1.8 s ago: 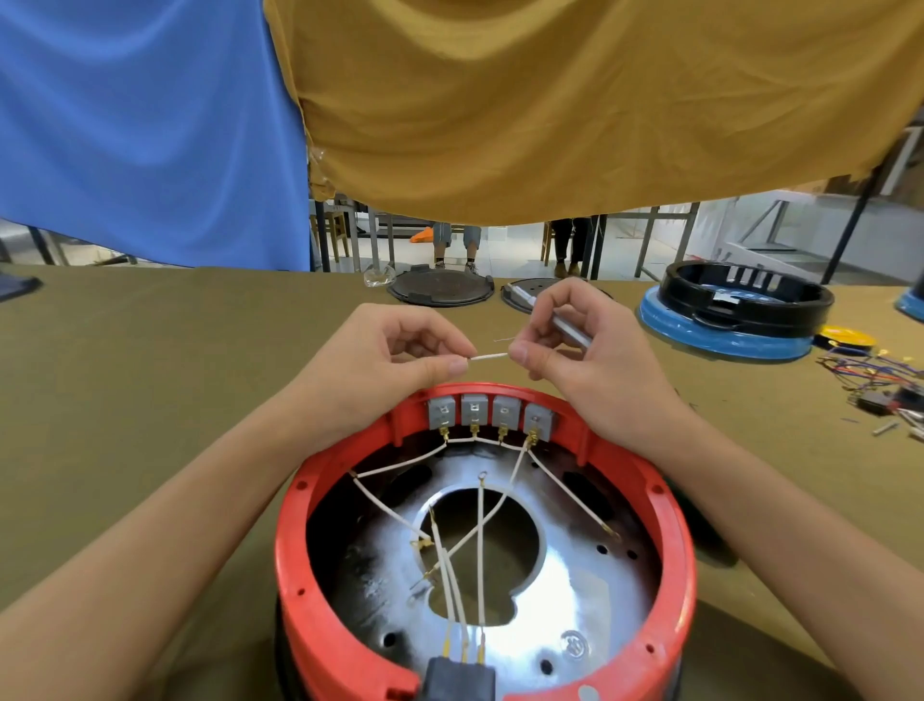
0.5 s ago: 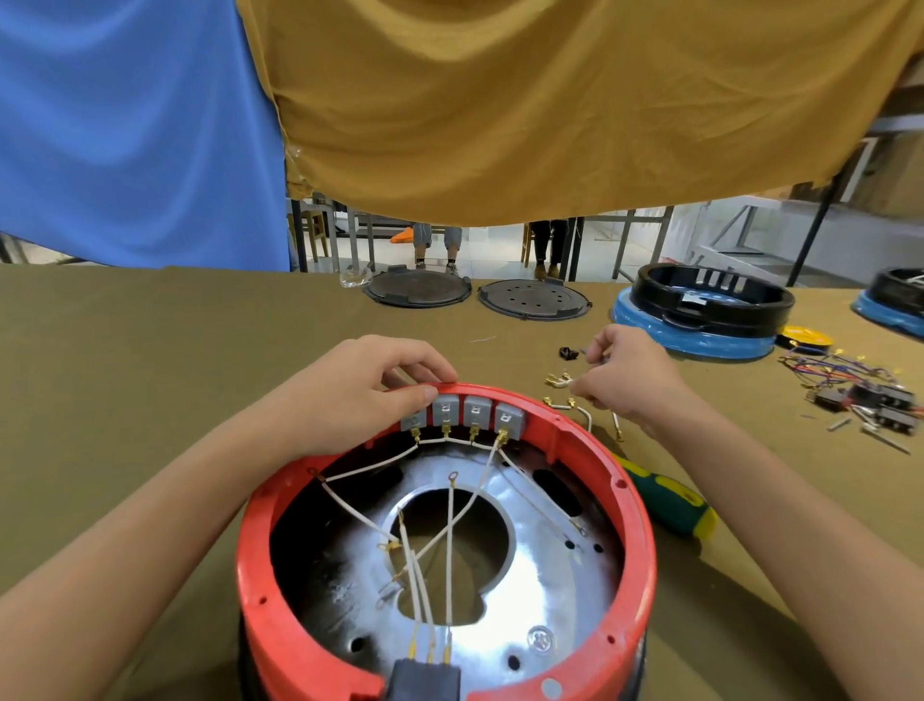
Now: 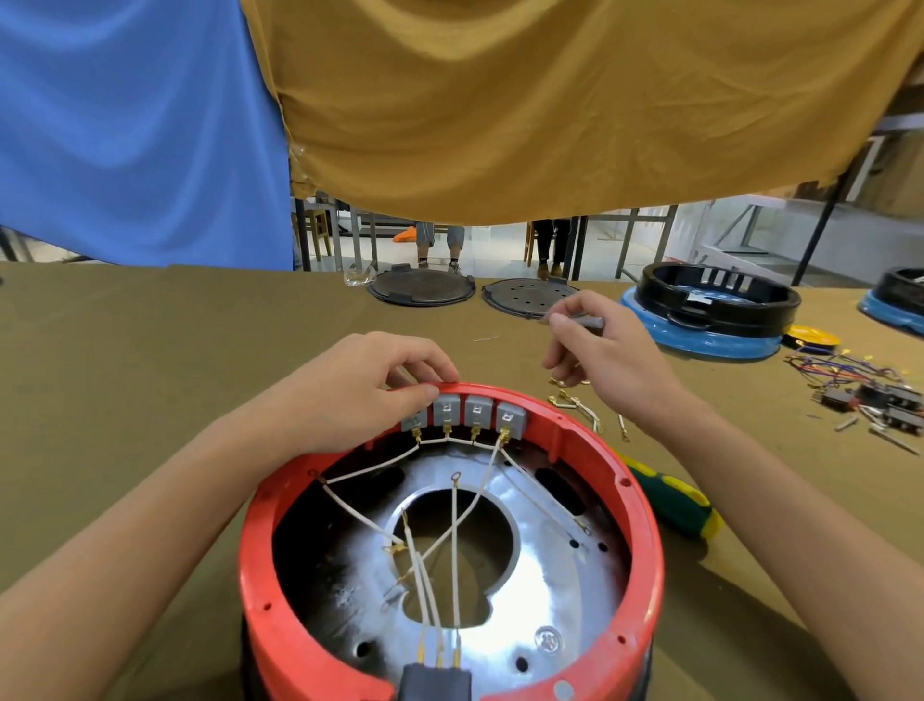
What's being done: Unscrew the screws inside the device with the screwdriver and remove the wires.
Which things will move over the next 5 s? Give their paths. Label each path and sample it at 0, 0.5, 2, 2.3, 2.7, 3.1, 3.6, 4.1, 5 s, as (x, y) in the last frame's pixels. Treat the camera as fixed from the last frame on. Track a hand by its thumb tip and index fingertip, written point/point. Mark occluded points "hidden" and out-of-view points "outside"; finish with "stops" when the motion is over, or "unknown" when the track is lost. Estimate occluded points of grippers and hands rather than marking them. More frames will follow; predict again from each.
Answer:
red round appliance housing: (452, 556) (444, 566) (432, 576) stops
slim gray screwdriver: (582, 322) (521, 358) (531, 375) (530, 378) (531, 375) (523, 371) (525, 372) (526, 371) (538, 380)
white wire with brass terminals: (459, 520) (449, 533) (423, 528) (422, 529) (422, 529) (413, 522) (411, 518) (411, 518) (416, 528)
left hand: (439, 385)/(466, 383) (484, 441)/(477, 441) (508, 436)/(490, 443) stops
right hand: (558, 315)/(545, 323) (497, 329)/(510, 353) (506, 361)/(514, 379) (499, 370)/(513, 387) (499, 366)/(513, 384) (492, 357)/(509, 379) (494, 356)/(514, 379) (497, 356)/(513, 378) (504, 367)/(526, 389)

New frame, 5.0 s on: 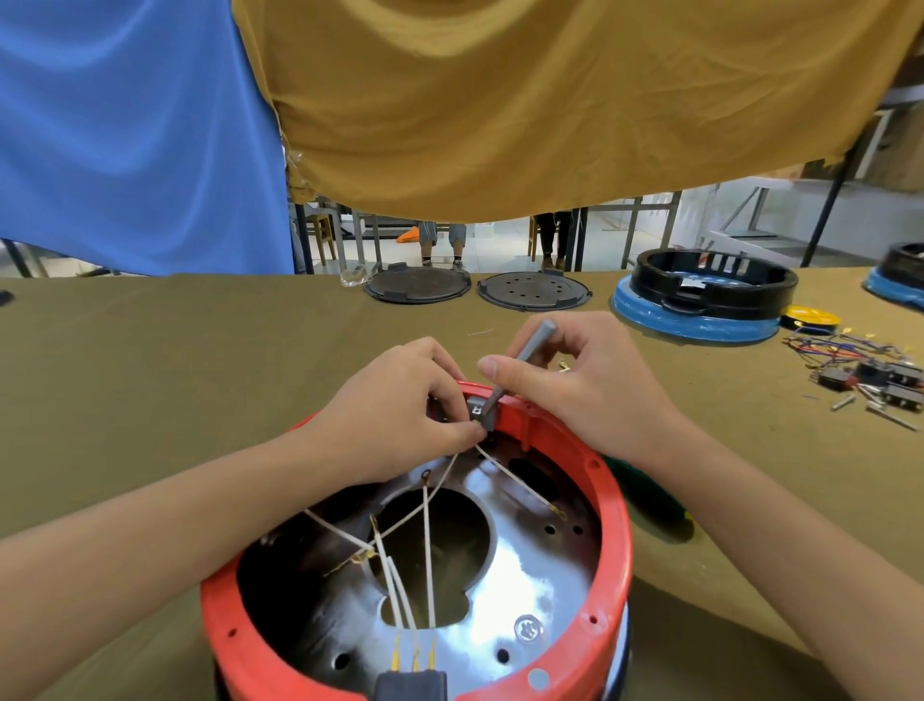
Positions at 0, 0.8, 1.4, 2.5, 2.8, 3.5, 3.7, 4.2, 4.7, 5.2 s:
slim gray screwdriver: (515, 369) (517, 368) (516, 367) (514, 370) (515, 369) (534, 335) (521, 327) (500, 341) (529, 333) (590, 342)
white wire with brass terminals: (404, 519) (408, 519) (411, 523) (406, 520) (394, 517) (383, 494) (403, 477) (450, 357) (457, 326) (534, 338)
left hand: (488, 430)/(473, 438) (487, 430)/(471, 437) (487, 434)/(472, 441) (476, 432)/(474, 446) (472, 434)/(469, 448) (471, 421)/(465, 434) (469, 387)/(465, 398) (408, 302)/(414, 314) (418, 312)/(422, 325) (397, 379)/(400, 359)
right hand: (481, 357)/(505, 378) (486, 346)/(515, 371) (485, 345)/(514, 371) (482, 351)/(507, 374) (484, 348)/(506, 370) (521, 307)/(509, 339) (500, 318)/(490, 345) (455, 371)/(466, 356) (499, 342)/(488, 335) (555, 334)/(551, 343)

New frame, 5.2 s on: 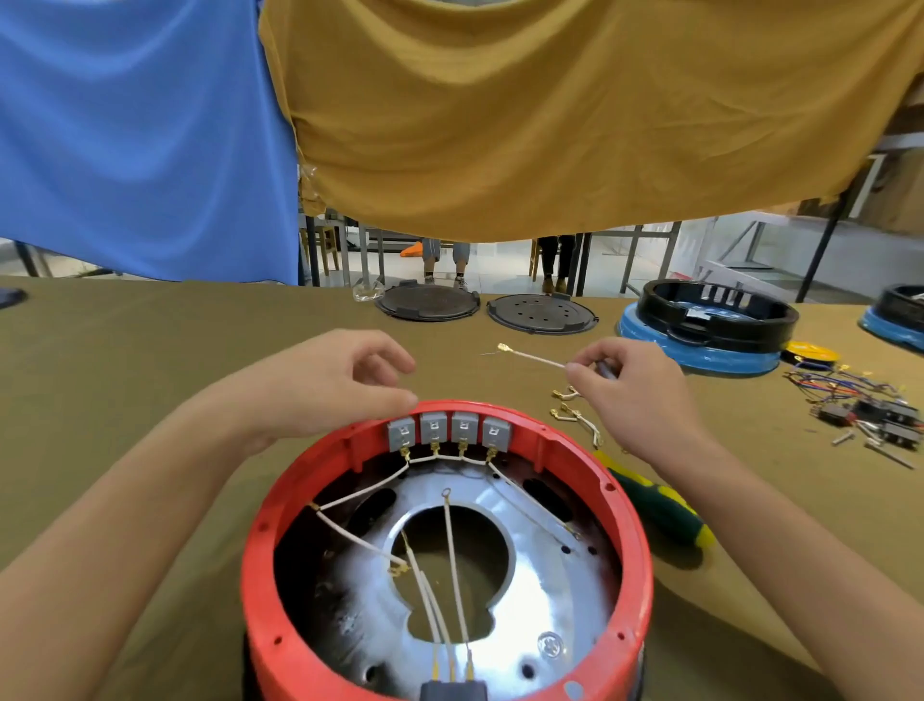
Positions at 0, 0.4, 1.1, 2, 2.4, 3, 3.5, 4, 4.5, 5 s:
red round appliance housing: (448, 572) (447, 576) (458, 550) (500, 556) (520, 564) (526, 581) (502, 581) (423, 577) stops
slim gray screwdriver: (605, 370) (582, 368) (541, 365) (560, 356) (564, 379) (549, 378) (518, 391) (551, 403) (555, 420) (550, 419)
white wire with brass terminals: (550, 363) (572, 421) hidden hidden hidden hidden hidden hidden hidden hidden
white wire with ring terminal: (455, 580) (455, 580) (455, 580) (455, 580) (455, 580) (455, 580) (455, 580) (455, 580) (464, 516) (466, 511)
left hand: (422, 398)/(424, 378) (378, 438)/(415, 418) (345, 436)/(377, 416) (428, 397)/(433, 384) (418, 427)/(441, 411) (414, 449)/(464, 413) (412, 461)/(445, 431) (471, 436)/(466, 438) (500, 453)/(491, 452) (495, 444)/(490, 446)
right hand: (571, 361)/(567, 369) (592, 402)/(589, 406) (526, 406)/(504, 364) (538, 392)/(522, 364) (560, 405)/(531, 401) (564, 371)/(534, 383) (528, 390)/(500, 384) (516, 406)/(512, 406) (521, 429)/(509, 436) (515, 424)/(513, 437)

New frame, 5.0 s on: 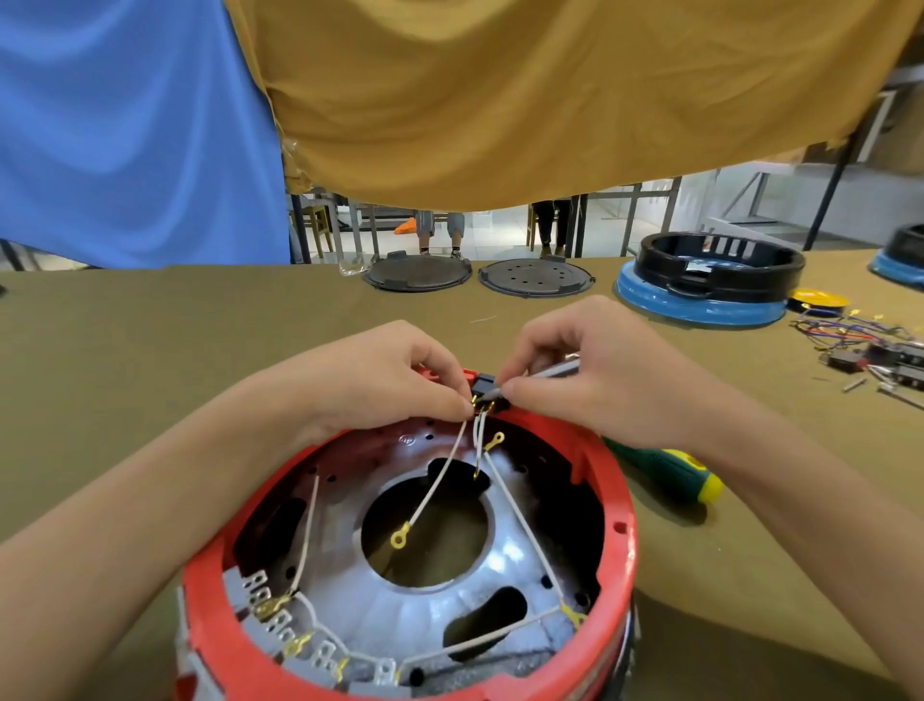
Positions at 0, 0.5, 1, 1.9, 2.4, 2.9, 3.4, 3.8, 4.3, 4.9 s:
slim gray screwdriver: (539, 376) (539, 375) (540, 374) (541, 376) (526, 393) (537, 377) (538, 377) (539, 377) (539, 379) (531, 389)
right hand: (502, 384)/(499, 397) (486, 403)/(489, 414) (499, 379)/(501, 395) (496, 385)/(499, 396) (491, 399)/(491, 404) (490, 382)/(499, 397) (485, 400)/(500, 400) (491, 380)/(498, 392) (499, 382)/(501, 395) (482, 388)/(486, 393)

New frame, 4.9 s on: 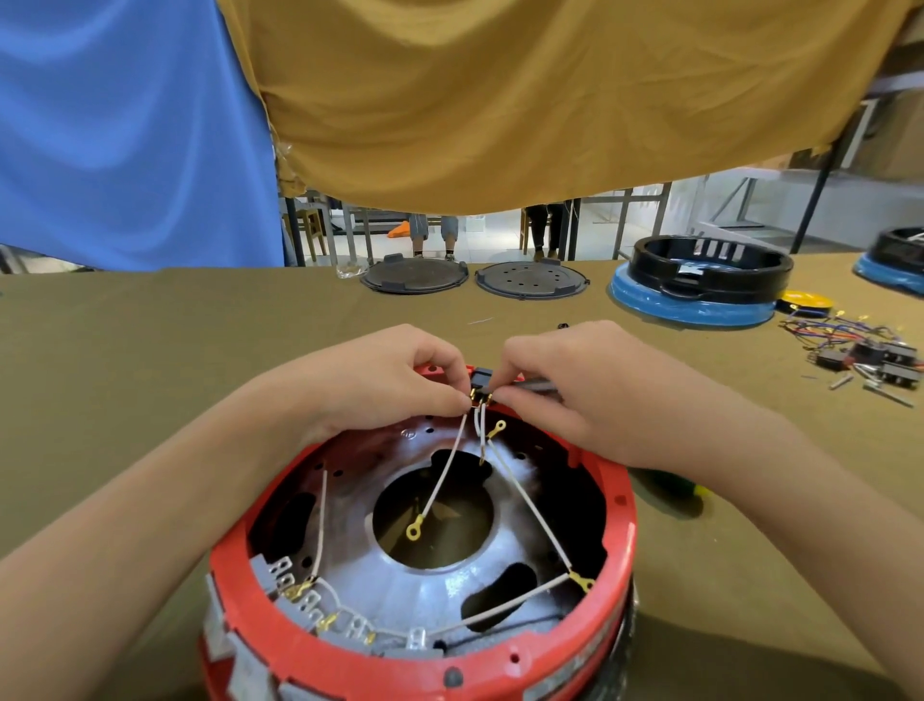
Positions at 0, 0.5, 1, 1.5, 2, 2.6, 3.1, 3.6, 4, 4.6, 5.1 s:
red round appliance housing: (422, 532) (420, 532) (421, 533) (422, 532) (420, 532) (419, 533) (419, 526) (419, 526) (419, 526) (406, 521) (419, 519)
slim gray screwdriver: (534, 386) (540, 374) (538, 371) (540, 375) (533, 368) (528, 371) (526, 365) (513, 328) (509, 319) hidden hidden
white wire with ring terminal: (446, 468) (448, 468) (449, 468) (445, 473) (454, 480) (434, 473) (430, 461) (429, 409) (461, 411) (569, 299) (607, 348)
left hand: (478, 401)/(469, 412) (478, 402)/(472, 413) (478, 402)/(471, 415) (478, 406)/(474, 414) (476, 409)/(472, 415) (472, 410)/(468, 412) (466, 401)/(460, 413) (460, 344)/(461, 364) (500, 349)/(484, 361) (426, 381)/(461, 371) (418, 363)/(452, 364)
right hand: (486, 385)/(489, 391) (503, 375)/(505, 385) (503, 374)/(509, 385) (501, 377)/(507, 390) (510, 369)/(507, 382) (497, 374)/(504, 386) (521, 352)/(509, 368) (473, 349)/(462, 352) (472, 326)/(476, 346) (615, 285)/(605, 301) (639, 296)/(630, 321)

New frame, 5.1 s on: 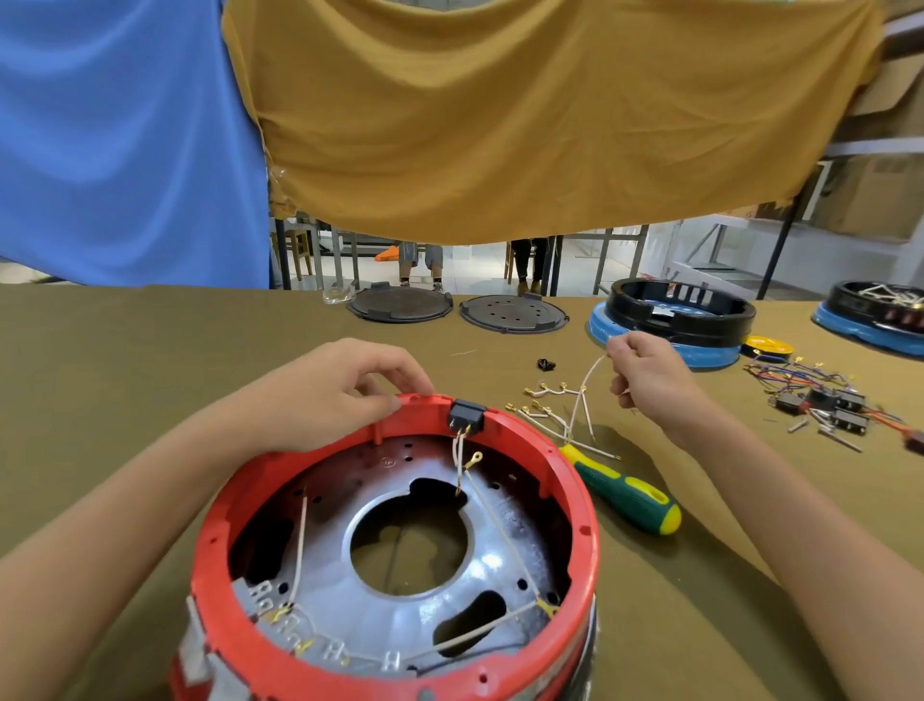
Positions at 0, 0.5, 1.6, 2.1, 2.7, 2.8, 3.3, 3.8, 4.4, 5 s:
red round appliance housing: (394, 554) (412, 549) (348, 561) stops
slim gray screwdriver: hidden (608, 339) (509, 402) (515, 414) (507, 424) (509, 419) (509, 425) (509, 428) (515, 393) (512, 394)
white wire with ring terminal: (582, 387) (587, 411) hidden hidden hidden hidden hidden hidden hidden hidden
left hand: (400, 397)/(433, 399) (399, 390)/(455, 385) (473, 450)/(434, 446) (460, 436)/(448, 443) stops
right hand: (612, 339)/(604, 362) (591, 337)/(581, 335) (497, 354)/(505, 404) (498, 367)/(522, 418) (479, 381)/(517, 428) (484, 375)/(511, 423) (483, 380)/(525, 430) (481, 381)/(522, 432) (505, 343)/(500, 400) (502, 337)/(500, 396)

